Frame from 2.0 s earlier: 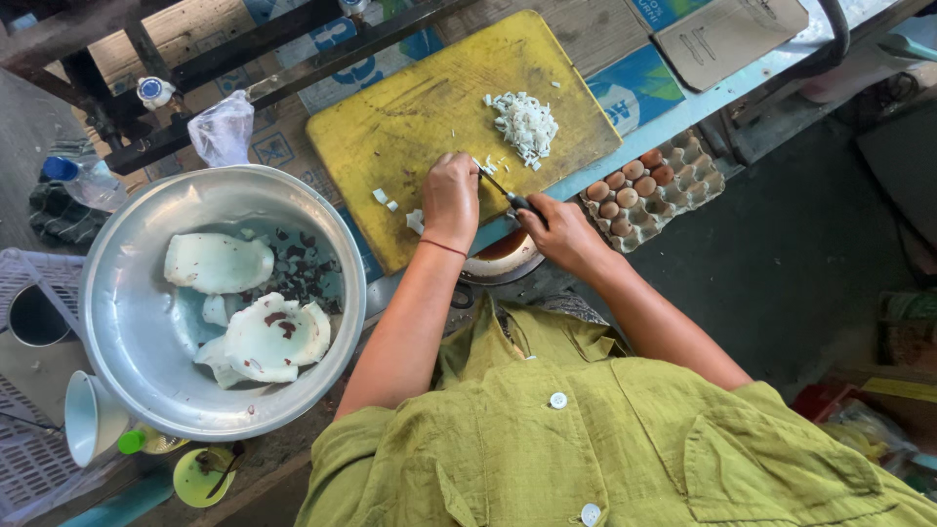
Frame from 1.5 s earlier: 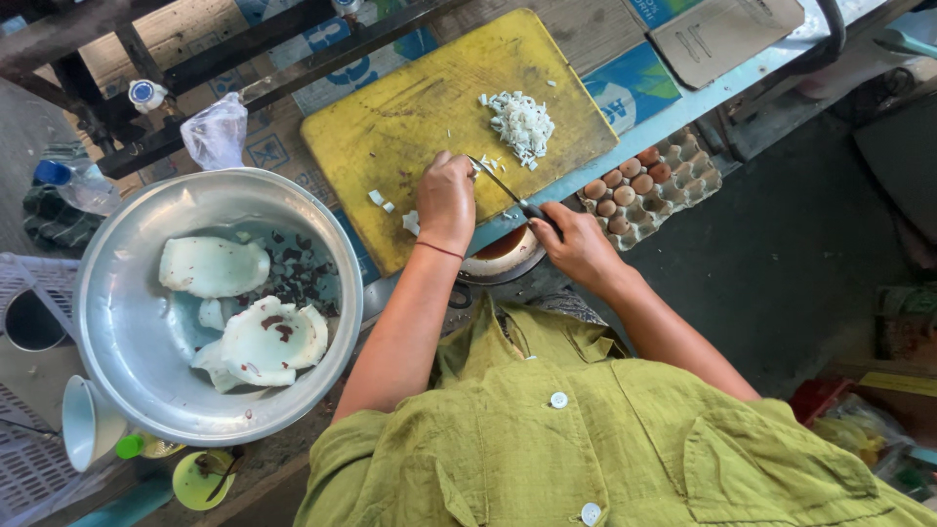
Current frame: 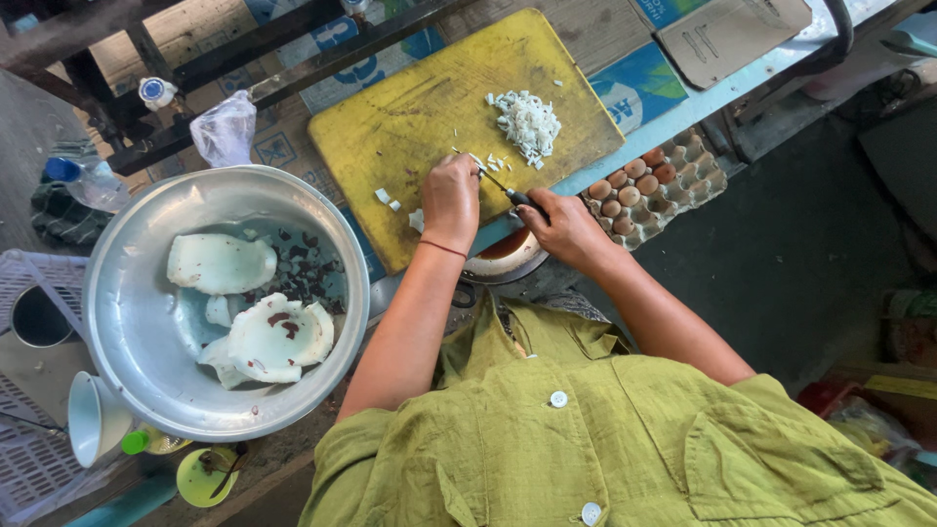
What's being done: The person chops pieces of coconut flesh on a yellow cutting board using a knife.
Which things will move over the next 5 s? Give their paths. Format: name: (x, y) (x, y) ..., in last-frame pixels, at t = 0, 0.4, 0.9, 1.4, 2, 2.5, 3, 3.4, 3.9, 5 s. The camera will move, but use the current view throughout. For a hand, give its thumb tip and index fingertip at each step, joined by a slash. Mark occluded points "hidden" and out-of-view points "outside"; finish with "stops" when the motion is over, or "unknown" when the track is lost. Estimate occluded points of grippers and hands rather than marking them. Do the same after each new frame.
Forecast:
black-handled knife: (505, 190) (529, 214) (511, 187) (526, 210) (510, 187) (531, 212) (509, 188) (516, 197) (529, 195) (518, 188)
right hand: (521, 210)/(528, 208) (547, 237)/(551, 229) (528, 208)/(537, 208) (538, 226)/(547, 226) (526, 207)/(534, 204) (547, 230)/(552, 224) (526, 206)/(535, 208) (532, 214)/(541, 214) (549, 216)/(552, 210) (537, 206)/(546, 208)

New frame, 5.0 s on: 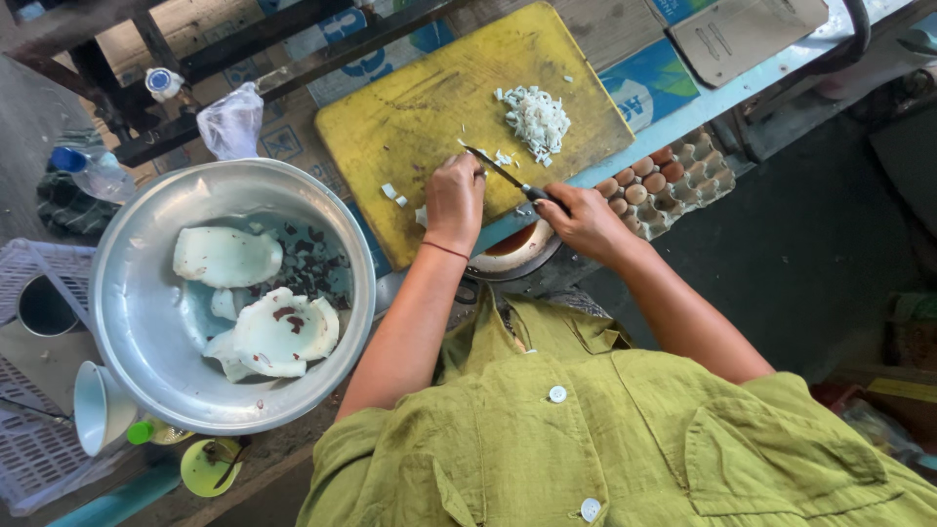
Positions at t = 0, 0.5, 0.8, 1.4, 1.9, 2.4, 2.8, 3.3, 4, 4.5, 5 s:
black-handled knife: (520, 186) (519, 197) (546, 198) (508, 184) (539, 208) (510, 187) (506, 190) (538, 209) (524, 178) (559, 150) (588, 163)
left hand: (480, 174)/(479, 173) (479, 173)/(477, 174) (479, 173)/(476, 175) (480, 174)/(477, 171) (480, 173)/(477, 175) (480, 177)/(476, 173) (480, 173)/(476, 176) (481, 170)/(478, 172) (452, 154)/(449, 119) (502, 183)/(552, 134) (484, 167)/(540, 113)
right hand: (538, 205)/(547, 206) (535, 213)/(545, 215) (564, 219)/(570, 222) (528, 202)/(533, 204) (558, 226)/(562, 228) (527, 207)/(536, 209) (521, 208)/(529, 209) (555, 228)/(559, 224) (541, 200)/(550, 194) (576, 188)/(592, 159) (605, 199)/(620, 173)

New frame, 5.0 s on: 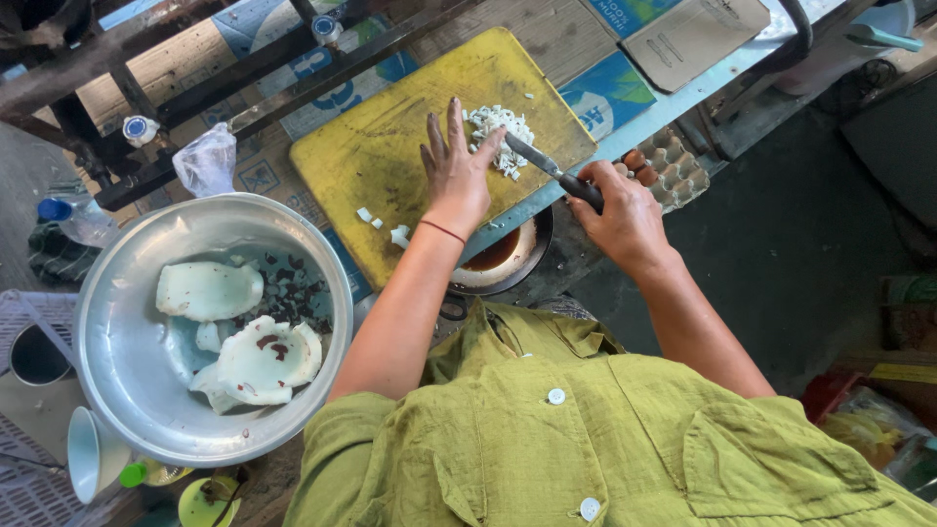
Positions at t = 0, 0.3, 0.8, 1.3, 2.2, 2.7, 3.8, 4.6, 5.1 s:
black-handled knife: (553, 171) (541, 187) (471, 207) (467, 214) (463, 220) (466, 219) (471, 213) stops
small rectangular coconut piece: (365, 214) (365, 214) (365, 214) (365, 214) (365, 214) (365, 214) (365, 214) (359, 207) (367, 195)
irregular coconut chunk: (400, 236) (399, 233) (397, 229) (395, 224) (388, 227) (409, 208) (406, 204) stops
left hand: (458, 182)/(506, 128) (420, 149)/(420, 106) (383, 231)/(394, 206) (391, 232)/(388, 222) (390, 237)/(380, 225) (406, 218)/(402, 205) (406, 215)/(400, 208) (370, 213)/(362, 198) (373, 197)/(365, 191)
right hand: (572, 204)/(584, 179) (556, 208)/(564, 188) (496, 228)/(499, 209) (493, 236)/(496, 217) (489, 241)/(492, 222) (489, 239)/(496, 220) (493, 233)/(498, 216) stops

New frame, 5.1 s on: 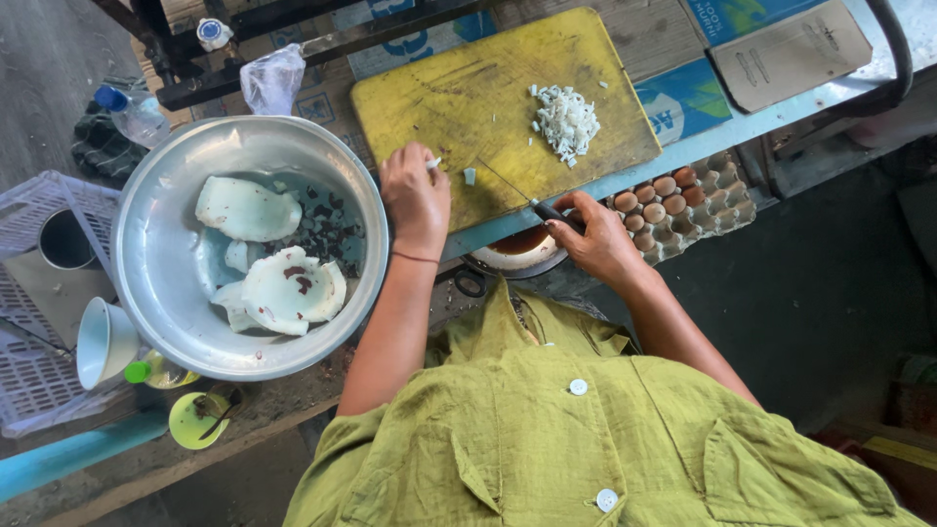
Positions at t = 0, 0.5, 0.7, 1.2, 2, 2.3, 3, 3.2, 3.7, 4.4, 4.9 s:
black-handled knife: (529, 199) (529, 200) (528, 202) (530, 202) (532, 199) (531, 199) (530, 201) (527, 201) (518, 188) (508, 177) (514, 172)
small rectangular coconut piece: (433, 162) (446, 154) (458, 167) hidden hidden hidden hidden hidden hidden hidden hidden
left hand: (434, 167)/(429, 160) (442, 160)/(444, 148) (450, 172)/(454, 159) (469, 180)/(467, 179) (491, 178)/(481, 164) (486, 170)/(481, 166) (486, 175)/(483, 170) (484, 170)/(484, 174) (477, 155)/(482, 160) (470, 149)/(477, 154) (472, 147)/(476, 150)
right hand: (549, 223)/(556, 211) (549, 225)/(558, 212) (547, 225)/(554, 213) (549, 228)/(557, 215) (552, 223)/(561, 209) (550, 222)/(560, 206) (546, 222)/(553, 211) (542, 226)/(545, 215) (531, 208)/(542, 206) (517, 195)/(527, 195) (525, 188)/(536, 186)

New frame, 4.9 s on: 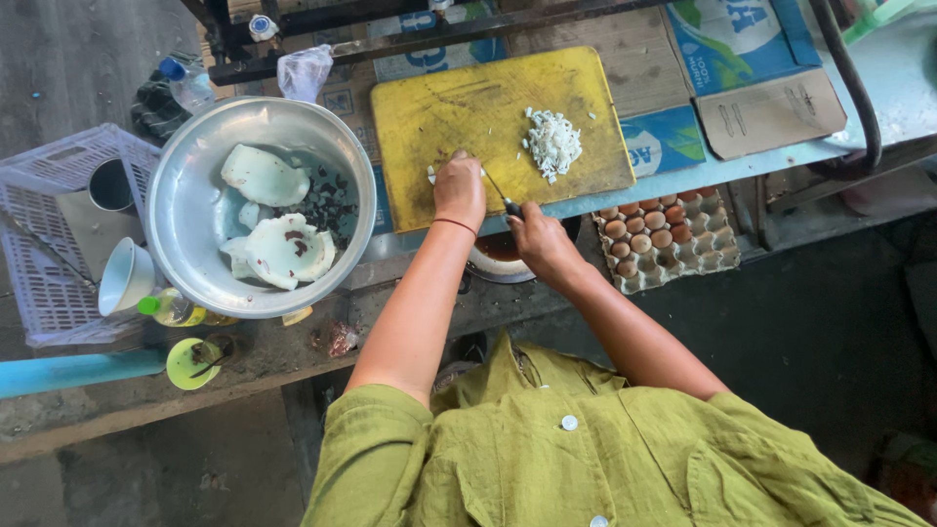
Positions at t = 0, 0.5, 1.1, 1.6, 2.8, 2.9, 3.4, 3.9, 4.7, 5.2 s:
black-handled knife: (505, 201) (500, 201) (528, 206) (562, 190) (498, 194) (499, 202) (502, 203) (499, 201) stops
right hand: (513, 218)/(524, 217) (505, 216)/(516, 216) (534, 221)/(546, 220) (573, 205)/(579, 207) (502, 209)/(515, 209) (506, 219)/(518, 216) (510, 222)/(523, 222) (503, 217)/(516, 216) stops

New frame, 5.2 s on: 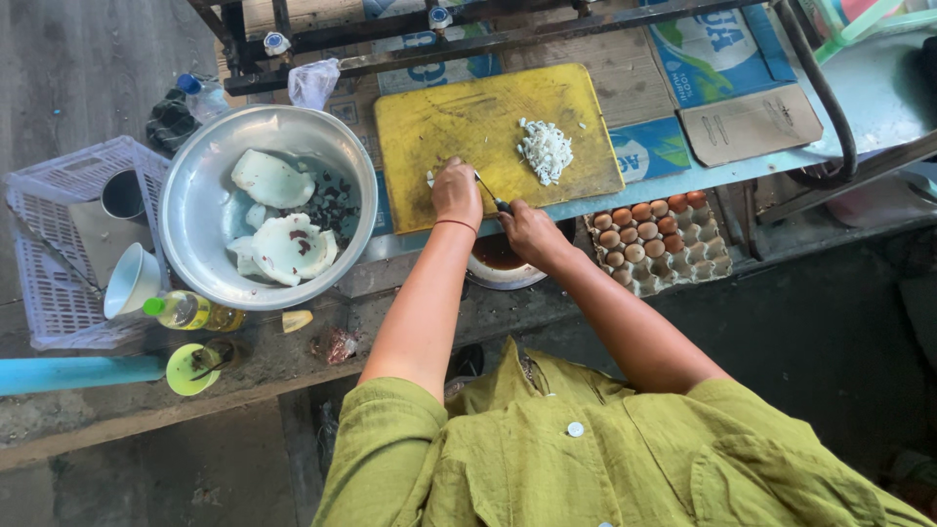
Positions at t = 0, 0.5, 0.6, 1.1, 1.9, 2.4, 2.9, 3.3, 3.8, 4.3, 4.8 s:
black-handled knife: (496, 201) (516, 218) (526, 215) (494, 200) (489, 198) (489, 197) (489, 197) (489, 198) (489, 198) (488, 199) (495, 185)
right hand: (502, 214)/(515, 216) (529, 240)/(541, 240) (538, 237)/(550, 237) (501, 215)/(514, 216) (495, 211)/(509, 213) (495, 212)/(508, 213) (496, 212)/(509, 213) (495, 212)/(509, 215) (495, 213)/(509, 214) (494, 213)/(508, 214) (502, 203)/(517, 204)

